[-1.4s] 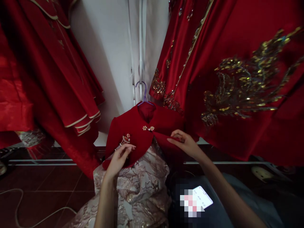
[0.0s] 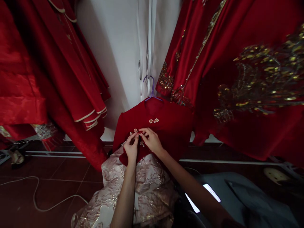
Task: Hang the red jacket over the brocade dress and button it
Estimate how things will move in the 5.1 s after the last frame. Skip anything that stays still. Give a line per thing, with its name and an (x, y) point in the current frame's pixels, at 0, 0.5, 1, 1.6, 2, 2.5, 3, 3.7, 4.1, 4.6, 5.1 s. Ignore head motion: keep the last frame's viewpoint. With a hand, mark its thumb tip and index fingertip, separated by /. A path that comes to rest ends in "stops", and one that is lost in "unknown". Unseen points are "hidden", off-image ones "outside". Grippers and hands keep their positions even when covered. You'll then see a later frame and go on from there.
left hand: (138, 137)/(137, 133) (138, 136)/(138, 134) (142, 150)/(143, 145) (142, 148)/(142, 145) (141, 148)/(140, 146) (141, 148)/(140, 146) (142, 149)/(141, 146) (133, 149)/(136, 147) (142, 150)/(140, 148) (140, 152)/(140, 148) (142, 150)/(140, 150)
right hand: (142, 135)/(139, 131) (142, 134)/(140, 129) (155, 148)/(155, 146) (149, 147)/(152, 145) (144, 145)/(145, 145) (145, 147)/(144, 146) (145, 149)/(144, 147) (152, 152)/(151, 152) (152, 150)/(151, 149) (149, 149)/(149, 145) (147, 149)/(146, 146)

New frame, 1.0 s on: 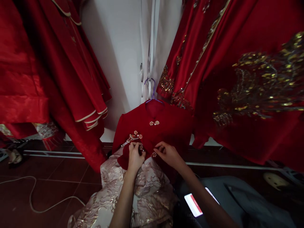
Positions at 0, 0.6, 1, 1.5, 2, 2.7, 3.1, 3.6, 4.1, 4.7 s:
left hand: (142, 152)/(143, 147) (142, 150)/(142, 147) (141, 150)/(140, 148) (141, 150)/(140, 147) (141, 151)/(141, 148) (133, 151)/(135, 149) (142, 152)/(140, 150) (139, 153)/(140, 149) (142, 152)/(140, 151) (141, 151)/(141, 150)
right hand: (155, 150)/(155, 148) (149, 149)/(151, 147) (143, 147)/(144, 147) (144, 148)/(144, 147) (145, 150)/(144, 148) (152, 154)/(151, 153) (151, 152)/(151, 151) (149, 151)/(148, 147) (146, 151)/(146, 147) (147, 153)/(145, 149)

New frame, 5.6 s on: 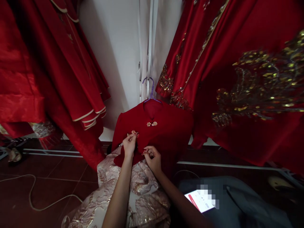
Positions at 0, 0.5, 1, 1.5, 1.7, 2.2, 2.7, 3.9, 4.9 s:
red jacket with flower clasps: (152, 134) (153, 134) (155, 133) (154, 115) (150, 117) (124, 149) stops
pale pink brocade dress: (140, 186) (140, 186) (140, 186) (140, 186) (140, 186) (144, 166) (144, 168) (147, 169) (148, 168)
left hand: (137, 135)/(137, 135) (153, 127)/(153, 124) (153, 125)/(154, 125) (119, 115)/(120, 108) (114, 118)/(116, 117) (123, 124)/(122, 119) (120, 126)/(117, 132) (143, 133)/(144, 135) (121, 125)/(122, 127)
right hand: (146, 154)/(145, 151) (148, 155)/(146, 151) (156, 141)/(156, 139) (163, 114)/(171, 113) (171, 116)/(178, 118) (178, 114)/(176, 116) (189, 120)/(189, 122) (195, 114)/(195, 115) (181, 107)/(180, 108)

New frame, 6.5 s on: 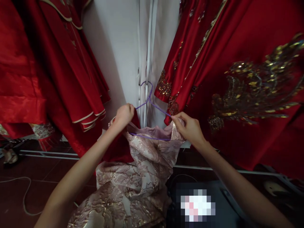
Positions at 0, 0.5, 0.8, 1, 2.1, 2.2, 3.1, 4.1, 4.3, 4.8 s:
red jacket with flower clasps: (120, 147) (115, 140) (122, 140) (130, 136) (128, 138) (130, 137) (147, 123) (149, 126) stops
pale pink brocade dress: (143, 172) (143, 172) (143, 171) (144, 172) (138, 182) stops
left hand: (131, 106)/(129, 111) (127, 110)/(124, 113) (132, 109)/(132, 113) (143, 104)/(142, 109) (132, 114)/(128, 119) (132, 114)/(128, 120) (133, 119)/(132, 122) (143, 136)/(142, 133) (143, 136)/(144, 134) (147, 135)/(148, 135)
right hand: (174, 118)/(173, 119) (179, 114)/(179, 115) (173, 117)/(172, 119) (172, 118)/(171, 120) (168, 111)/(164, 107) (179, 109)/(175, 105) (147, 132)/(148, 132) (150, 136)/(151, 132) (149, 135)/(149, 131) (151, 133)/(149, 128)

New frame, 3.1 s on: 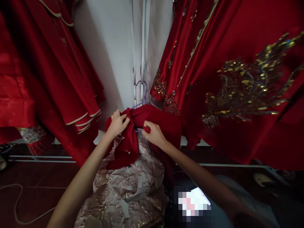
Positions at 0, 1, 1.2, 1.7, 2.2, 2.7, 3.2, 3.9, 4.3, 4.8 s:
red jacket with flower clasps: (143, 124) (145, 127) (145, 127) (145, 126) (145, 126) (144, 132) stops
left hand: (129, 119)/(128, 122) (139, 137)/(139, 134) (140, 137)/(141, 134) (144, 135)/(144, 136) (144, 138)/(147, 134) (147, 150)/(148, 149) (130, 144)/(125, 140) (127, 143)/(124, 139) (127, 142)/(125, 138) (128, 142)/(126, 138)
right hand: (144, 132)/(145, 132) (147, 136)/(147, 132) (146, 135)/(145, 132) (147, 133)/(145, 128) (148, 138)/(147, 127) (167, 149)/(171, 144) (137, 143)/(137, 138) (131, 140)/(128, 137) stops

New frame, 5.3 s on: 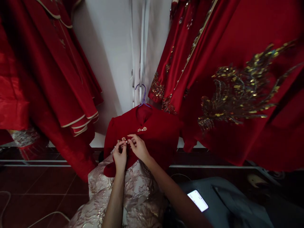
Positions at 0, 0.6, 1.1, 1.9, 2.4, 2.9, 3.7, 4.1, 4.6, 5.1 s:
left hand: (126, 145)/(124, 143) (130, 158)/(128, 154) (129, 156)/(127, 153) (130, 157)/(129, 153) (131, 158)/(130, 155) (124, 156)/(124, 154) (131, 157)/(129, 156) stops
right hand: (131, 141)/(129, 138) (143, 166)/(145, 162) (135, 154)/(140, 153) (133, 154)/(135, 151) (134, 154)/(135, 151) (136, 155)/(136, 152) stops

